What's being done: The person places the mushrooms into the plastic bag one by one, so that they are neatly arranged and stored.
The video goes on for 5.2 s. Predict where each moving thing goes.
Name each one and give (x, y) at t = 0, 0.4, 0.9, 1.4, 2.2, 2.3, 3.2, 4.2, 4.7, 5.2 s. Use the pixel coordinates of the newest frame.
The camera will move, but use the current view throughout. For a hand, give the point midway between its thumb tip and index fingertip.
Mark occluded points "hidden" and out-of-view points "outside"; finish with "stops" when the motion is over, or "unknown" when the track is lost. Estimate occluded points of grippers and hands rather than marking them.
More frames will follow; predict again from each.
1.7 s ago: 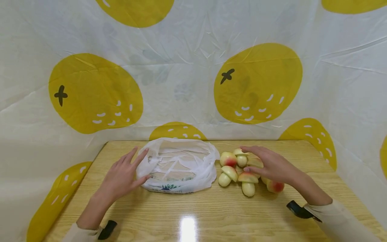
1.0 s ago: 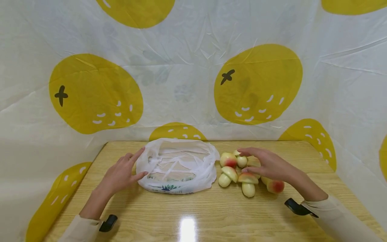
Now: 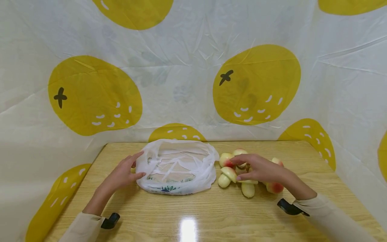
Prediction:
right hand: (236, 172) (234, 174) (232, 175) (229, 179) (228, 180) (228, 181) (227, 179) (227, 176) (225, 175) (224, 172)

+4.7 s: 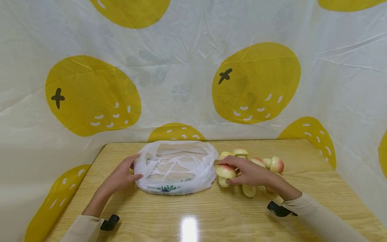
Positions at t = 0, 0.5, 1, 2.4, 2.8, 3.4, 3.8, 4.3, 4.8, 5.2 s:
cream toy mushroom with red-tipped cap: (225, 174) (224, 171) (223, 166) (217, 155) (213, 153) (206, 149) (200, 148) (191, 148) (183, 150) (179, 149)
right hand: (225, 174) (224, 172) (224, 167) (220, 154) (215, 151) (208, 150) (202, 148) (193, 148) (185, 149) (181, 149)

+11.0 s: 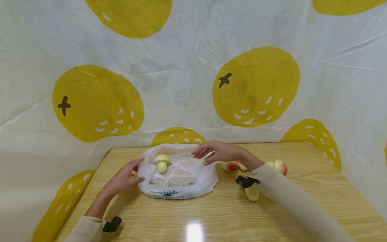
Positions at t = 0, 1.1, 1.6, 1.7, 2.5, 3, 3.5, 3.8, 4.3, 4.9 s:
cream toy mushroom with red-tipped cap: (229, 165) (229, 165) (229, 163) (229, 163) (225, 162) (224, 161) (224, 157) (226, 155) (227, 154) (226, 150)
right hand: (201, 160) (232, 158) (231, 163) (232, 163) (229, 162) (229, 162) (227, 158) (226, 156) (225, 155) (226, 150)

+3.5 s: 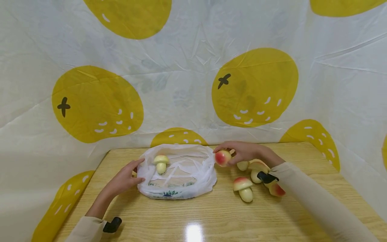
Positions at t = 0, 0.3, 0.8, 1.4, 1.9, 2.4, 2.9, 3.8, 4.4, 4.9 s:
cream toy mushroom with red-tipped cap: (224, 158) (225, 155) (226, 155) (226, 150) (225, 147) (222, 147) (217, 146) (206, 147) (196, 148) (190, 149)
right hand: (226, 158) (226, 157) (224, 156) (225, 150) (224, 147) (223, 146) (218, 145) (207, 145) (197, 147) (191, 148)

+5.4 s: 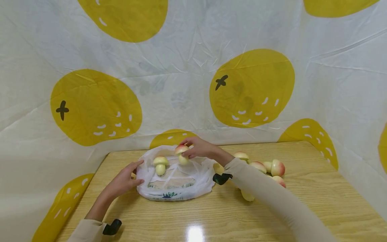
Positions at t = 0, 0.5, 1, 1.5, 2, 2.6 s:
cream toy mushroom with red-tipped cap: (183, 154) (179, 156) (178, 159) (177, 161) stops
right hand: (184, 152) (181, 154) (180, 157) stops

